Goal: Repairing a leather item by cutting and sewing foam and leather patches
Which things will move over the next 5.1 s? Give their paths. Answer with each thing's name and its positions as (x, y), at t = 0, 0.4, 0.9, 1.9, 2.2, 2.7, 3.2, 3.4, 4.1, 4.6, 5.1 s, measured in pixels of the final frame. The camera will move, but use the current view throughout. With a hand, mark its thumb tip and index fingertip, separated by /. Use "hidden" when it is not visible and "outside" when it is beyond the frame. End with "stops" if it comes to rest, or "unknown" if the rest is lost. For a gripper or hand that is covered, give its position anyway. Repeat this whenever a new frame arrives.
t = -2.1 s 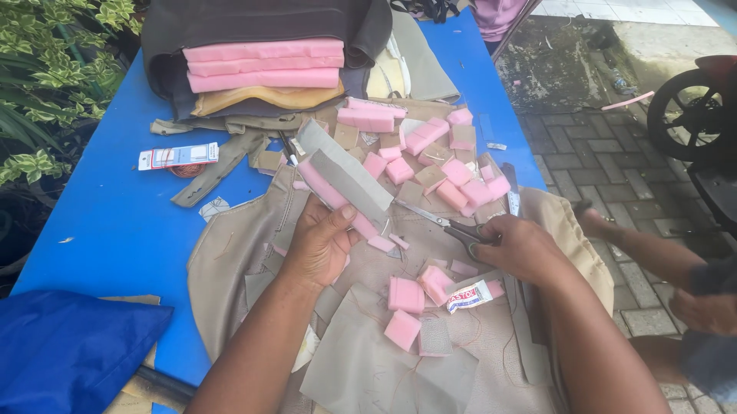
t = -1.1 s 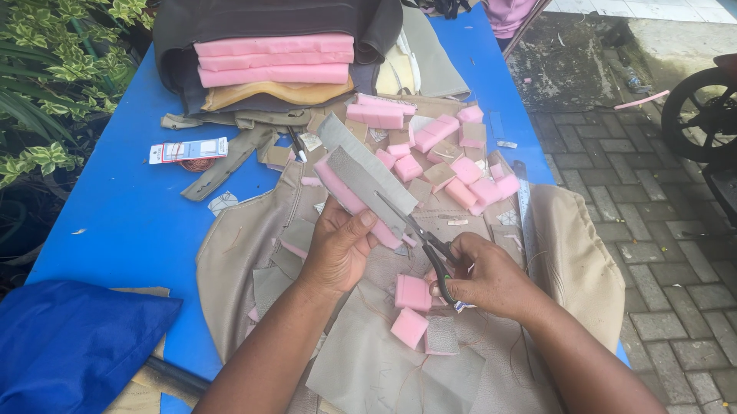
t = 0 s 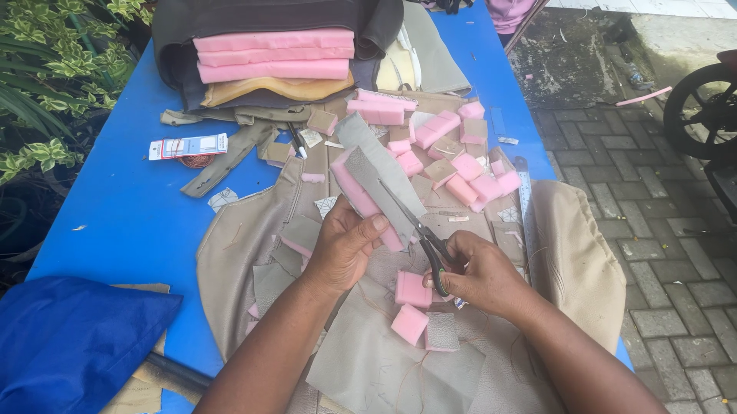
black-handled scissors: (423, 233) (423, 234) (423, 234) (401, 246) (403, 244) (408, 245) (414, 239) (414, 238) (414, 237) (419, 245) (431, 251)
pink foam pad with leather facing and studs: (375, 195) (379, 199) (375, 204) (354, 217) (361, 221) (369, 221) (383, 227) (381, 226) (386, 227) (379, 225) (376, 238)
left hand: (383, 220)/(378, 192) (385, 225)/(381, 202) (377, 213)/(377, 182) (366, 218)/(351, 179) (368, 216)/(351, 169) (379, 225)/(366, 179) (392, 235)/(385, 191) (392, 237)/(385, 194) (395, 234)/(390, 199) (389, 223)/(381, 193) (380, 264)/(393, 225)
right hand: (426, 277)/(451, 265) (424, 278)/(447, 267) (422, 280)/(441, 273) (406, 283)/(429, 274) (402, 283)/(427, 271) (407, 282)/(425, 277) (401, 286)/(419, 277) (405, 275)/(421, 274) (407, 280)/(417, 280) (422, 284)/(420, 285) (439, 297)/(448, 281)

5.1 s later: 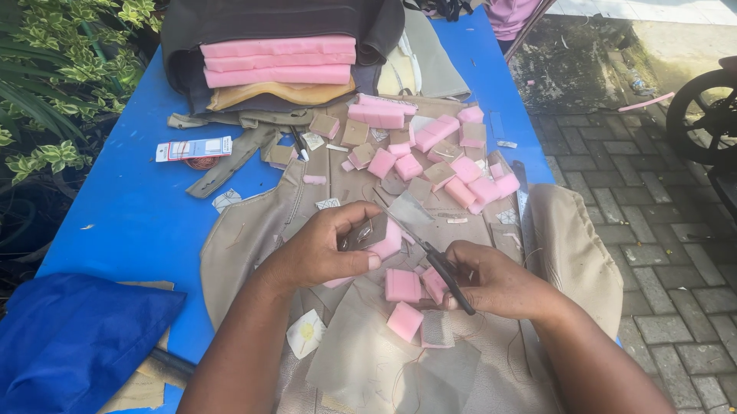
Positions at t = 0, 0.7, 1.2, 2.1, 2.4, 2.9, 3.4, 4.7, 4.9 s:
black-handled scissors: (428, 252) (420, 256) (419, 256) (421, 249) (444, 224) (449, 227) (457, 221) stops
pink foam pad with leather facing and studs: (374, 238) (371, 244) (373, 247) (377, 252) (363, 247) (376, 242) (382, 242) (425, 229) (419, 233)
L-shaped grey leather strip: (407, 213) (404, 220) (408, 225) (413, 218) (415, 233) stops
left hand: (378, 262)/(391, 226) (369, 263)/(388, 238) (372, 271)/(392, 245) (372, 275)/(401, 246) (358, 256)/(396, 210) (378, 212)/(388, 185) (367, 213)/(381, 187) (413, 235)/(399, 195) (404, 226)/(391, 203)
right hand: (436, 296)/(446, 282) (424, 300)/(443, 294) (422, 303)/(441, 291) (420, 295)/(440, 287) (465, 258)/(479, 240) (464, 243)/(454, 225) (431, 326)/(418, 282) (440, 256)/(439, 227) (434, 262)/(437, 232)

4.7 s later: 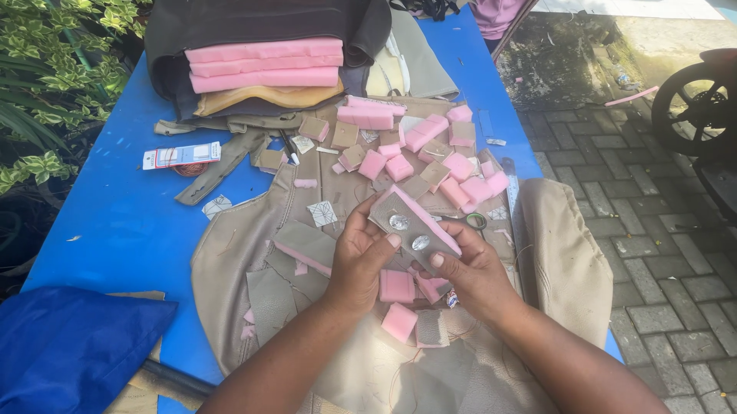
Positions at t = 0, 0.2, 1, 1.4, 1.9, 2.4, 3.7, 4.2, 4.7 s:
pink foam pad with leather facing and studs: (413, 229) (408, 233) (350, 218) (367, 225) (400, 259) (422, 267) (463, 347) (426, 301) (425, 278)
small glue tube: (453, 298) (453, 298) (453, 298) (462, 273) (462, 236) (458, 238) (506, 262) (494, 273) (490, 302)
left hand: (402, 235)/(386, 196) (392, 227)/(379, 204) (340, 195)/(357, 193) (360, 206)/(364, 194) (402, 264)/(418, 218) (435, 292)/(438, 237) (470, 363)/(473, 294) (444, 329)/(446, 264) (431, 294)/(429, 256)
right hand: (429, 256)/(428, 227) (424, 262)/(426, 232) (461, 264)/(450, 258) (473, 276)/(462, 274) (452, 246)/(464, 235) (458, 239)/(457, 221) (483, 290)/(493, 294) (486, 286)/(498, 295) (461, 301)/(471, 298)

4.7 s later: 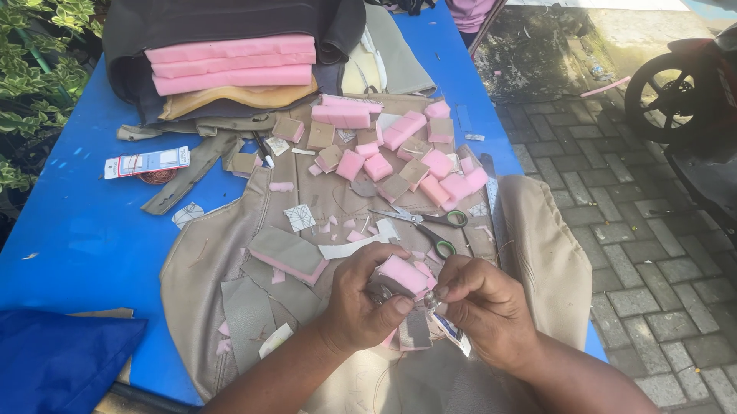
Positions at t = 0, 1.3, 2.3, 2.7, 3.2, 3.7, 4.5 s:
pink foam pad with leather facing and studs: (402, 282) (371, 273) (398, 303) (411, 316) (413, 301) (423, 329) (421, 330)
small glue tube: (449, 327) (432, 293) (442, 238) (424, 262) (418, 261) (424, 289) (420, 280)
left hand: (407, 300)/(406, 258) (352, 262)/(390, 247) (392, 257)/(412, 274) (404, 267)/(402, 281) (394, 252)/(394, 268) (415, 292)/(395, 305) (401, 278)/(387, 299)
right hand: (439, 305)/(449, 301) (429, 278)/(435, 265) (429, 249)/(427, 202) (416, 275)/(425, 223) (424, 272)/(424, 240) (431, 295)/(439, 295) (429, 285)/(433, 280)

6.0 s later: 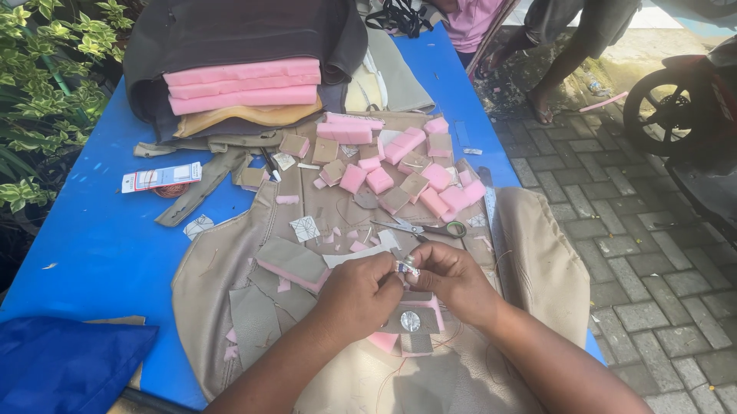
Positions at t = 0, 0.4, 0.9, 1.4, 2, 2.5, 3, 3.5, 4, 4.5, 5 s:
pink foam pad with leather facing and studs: (415, 315) (420, 326) (424, 325) (423, 330) (422, 320) (418, 322) (380, 267) (380, 269) (372, 265) (361, 261) (327, 236)
small glue tube: (408, 269) (416, 267) (414, 275) (417, 279) (426, 290) (423, 286) (431, 303) (414, 312) (416, 318) (404, 330) (443, 232)
left hand: (392, 277)/(377, 290) (403, 285)/(395, 296) (402, 284)/(380, 297) (396, 284)/(383, 300) (414, 285)/(410, 282) (417, 287)/(404, 293) (365, 231)/(375, 251) (380, 253)/(379, 259) (364, 247)/(380, 244) (343, 240)/(362, 243) (287, 209)/(323, 204)
right hand: (407, 276)/(412, 271) (414, 273)/(421, 268) (414, 277)/(421, 274) (424, 277)/(426, 276) (435, 292)/(437, 290) (434, 286)/(438, 287) (419, 278)/(430, 267) (402, 291)/(413, 286) (397, 301)/(404, 289) (385, 309)/(399, 303) (451, 233)/(439, 226)

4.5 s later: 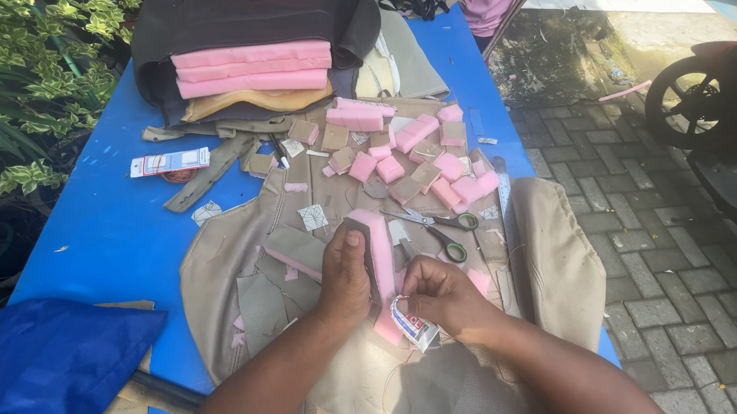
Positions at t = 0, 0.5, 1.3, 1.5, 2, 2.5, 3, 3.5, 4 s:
pink foam pad with leather facing and studs: (373, 255) (339, 229) (328, 219) (324, 201) (351, 211) stops
small glue tube: (415, 325) (456, 226) (445, 240) (443, 244) (448, 243) (436, 251) (440, 229) stops
L-shaped grey leather strip: (398, 232) (398, 232) (398, 232) (398, 232) (390, 246) (397, 261) (396, 239) (394, 225) (372, 217)
left hand: (354, 233)/(373, 236) (298, 200)/(334, 196) (316, 190)/(326, 187) (332, 209)/(310, 182) (375, 244)/(377, 234) (383, 255)/(384, 250) (369, 235)/(370, 227) (371, 223)/(370, 219) (358, 202)/(360, 202)
right hand: (396, 304)/(410, 299) (465, 227)/(452, 220) (411, 261)/(405, 253) (432, 245)/(424, 235) (466, 237)/(466, 220) (453, 254)/(454, 235) (456, 241)/(459, 225) (461, 237)/(469, 222) (440, 258)/(450, 251)

